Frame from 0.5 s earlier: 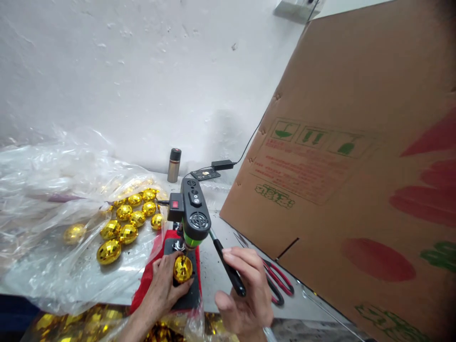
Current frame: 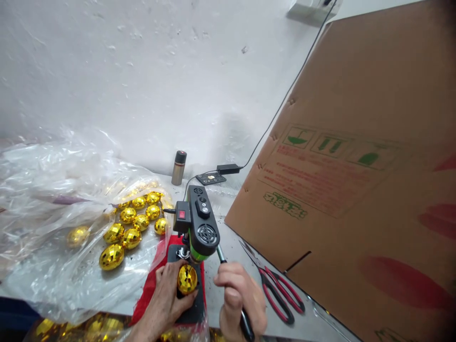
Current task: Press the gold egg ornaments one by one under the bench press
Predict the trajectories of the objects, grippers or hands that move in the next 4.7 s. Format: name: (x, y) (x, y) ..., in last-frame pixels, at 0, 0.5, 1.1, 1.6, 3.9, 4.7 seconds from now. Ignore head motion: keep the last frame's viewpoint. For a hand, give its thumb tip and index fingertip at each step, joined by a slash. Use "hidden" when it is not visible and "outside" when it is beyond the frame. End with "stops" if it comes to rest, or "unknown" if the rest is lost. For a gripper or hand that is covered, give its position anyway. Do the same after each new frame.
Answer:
gold faceted egg ornament: (162, 226) (162, 226) (162, 226) (162, 226) (157, 228) (179, 275)
black-handled bench press lever: (238, 306) (230, 306) (230, 308) (229, 307) (237, 288) (237, 283)
left hand: (191, 290)/(188, 266) (191, 288)/(187, 267) (192, 289)/(188, 267) (191, 287)/(187, 266) (165, 225)/(159, 222) (184, 285)/(179, 261)
right hand: (230, 288)/(212, 287) (231, 293)/(216, 313) (230, 293)/(210, 309) (230, 294)/(213, 309) (233, 264)/(226, 297) (231, 258)/(232, 298)

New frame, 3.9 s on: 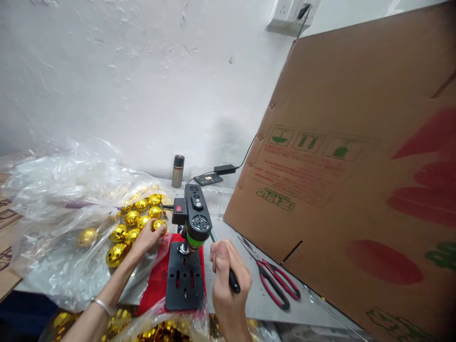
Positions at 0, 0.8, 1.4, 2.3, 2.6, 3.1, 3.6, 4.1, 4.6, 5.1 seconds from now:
gold faceted egg ornament: (160, 227) (184, 268) (188, 268) (188, 267) (188, 269) (187, 269) (184, 275) hidden hidden hidden
gold faceted egg ornament: (143, 222) (143, 222) (143, 222) (143, 222) (143, 222) (143, 222) (143, 222) (152, 231) (171, 258) (186, 270)
black-handled bench press lever: (227, 268) (229, 263) (225, 283) (222, 282) (221, 284) (214, 290) (230, 267) (225, 273) (231, 258) (231, 267)
left hand: (167, 224)/(161, 222) (186, 277)/(181, 257) (194, 281)/(189, 261) (191, 282)/(189, 263) (191, 280)/(189, 262) (193, 280)/(189, 261) (187, 289)/(183, 263) (151, 237)/(153, 223) (170, 254)/(169, 247) (185, 283)/(184, 262)
right hand: (222, 245)/(216, 272) (220, 241)/(221, 271) (218, 266)/(210, 284) (218, 269)/(206, 286) (220, 271)/(207, 291) (215, 276)/(203, 290) (221, 246)/(215, 271) (219, 252)/(210, 273) (221, 235)/(219, 264) (220, 244)/(217, 268)

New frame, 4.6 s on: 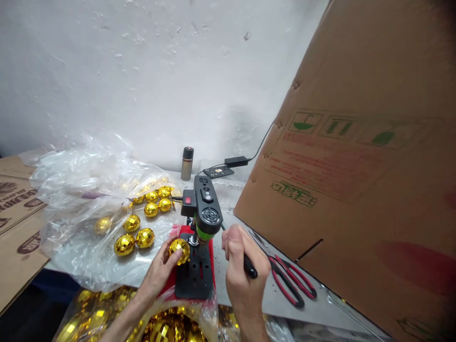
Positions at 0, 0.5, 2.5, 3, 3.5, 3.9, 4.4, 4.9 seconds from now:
gold faceted egg ornament: (179, 251) (193, 263) (198, 263) (199, 262) (197, 262) (194, 282) hidden hidden
gold faceted egg ornament: (145, 238) (145, 238) (145, 238) (145, 238) (145, 238) (145, 238) (149, 235) (188, 256)
black-handled bench press lever: (242, 256) (242, 265) hidden (228, 272) (217, 276) (240, 257) (235, 268) (242, 256)
left hand: (179, 245)/(177, 238) (194, 274)/(192, 253) (200, 275)/(200, 256) (201, 272)/(200, 254) (201, 270)/(200, 253) (195, 294)/(197, 264) (156, 233)/(149, 229) (193, 261)/(187, 246)

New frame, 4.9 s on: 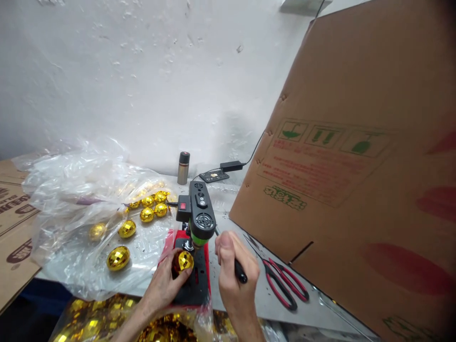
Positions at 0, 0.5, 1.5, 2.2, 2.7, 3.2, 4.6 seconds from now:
gold faceted egg ornament: (184, 261) (192, 267) (192, 267) (192, 267) (185, 301) hidden hidden
gold faceted egg ornament: (118, 258) (118, 258) (118, 258) (118, 258) (118, 258) (118, 258) (191, 268)
black-handled bench press lever: (234, 259) (233, 272) (224, 284) (214, 286) (233, 272) (227, 278) (233, 273)
left hand: (189, 266)/(183, 251) (196, 279)/(193, 259) (195, 279)/(193, 262) (196, 279)/(192, 262) (188, 313)/(187, 285) unknown
right hand: (224, 235)/(221, 265) (222, 250)/(215, 271) (223, 271)/(210, 287) (215, 282)/(203, 290) (223, 249)/(215, 270) (220, 258)/(213, 275) (222, 247)/(217, 268)

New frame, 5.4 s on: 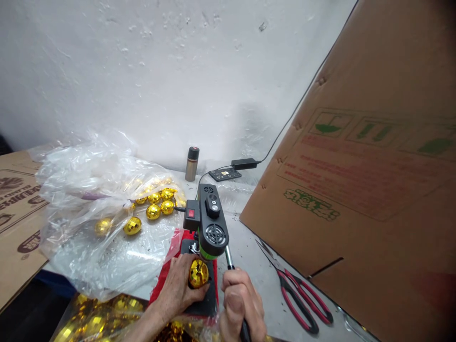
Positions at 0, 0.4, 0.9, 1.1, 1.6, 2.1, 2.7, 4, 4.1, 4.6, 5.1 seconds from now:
gold faceted egg ornament: (133, 226) (133, 226) (133, 226) (133, 226) (133, 226) (133, 226) (161, 242) (199, 274) (199, 274) stops
black-handled bench press lever: (239, 306) (238, 308) (237, 307) (237, 307) (238, 307) (243, 302) (253, 295) (240, 310) (240, 309) (238, 308) (230, 304)
left hand: (202, 282)/(198, 269) (202, 282)/(198, 268) (202, 281)/(200, 262) (202, 281)/(200, 261) (203, 282)/(201, 260) (149, 244)/(148, 232) (162, 235)/(163, 230) (199, 286)/(200, 266) (199, 286)/(200, 266) (201, 285)/(199, 264) (202, 285)/(201, 260)
right hand: (234, 289)/(223, 309) (235, 292)/(221, 309) (234, 290)/(220, 306) (233, 291)/(219, 307) (231, 285)/(219, 301) (233, 273)/(223, 292) (239, 261)/(233, 291) (235, 291)/(221, 307) (234, 290)/(221, 307) (235, 294)/(222, 309) (227, 294)/(216, 306)

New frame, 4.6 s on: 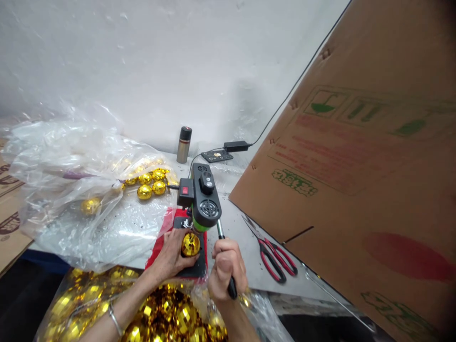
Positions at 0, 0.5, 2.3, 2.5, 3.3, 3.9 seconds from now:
gold faceted egg ornament: (145, 192) (145, 192) (159, 226) (164, 229) (185, 239) (190, 246)
black-handled bench press lever: (228, 269) (220, 267) (241, 261) (240, 261) (241, 263) (235, 266)
left hand: (193, 255)/(191, 238) (194, 255)/(193, 234) (164, 222)/(164, 225) unknown
right hand: (226, 258)/(213, 270) (218, 259)/(208, 269) (229, 239)/(220, 257) (230, 239)/(221, 259) (229, 240)/(223, 261) (227, 248)/(217, 268)

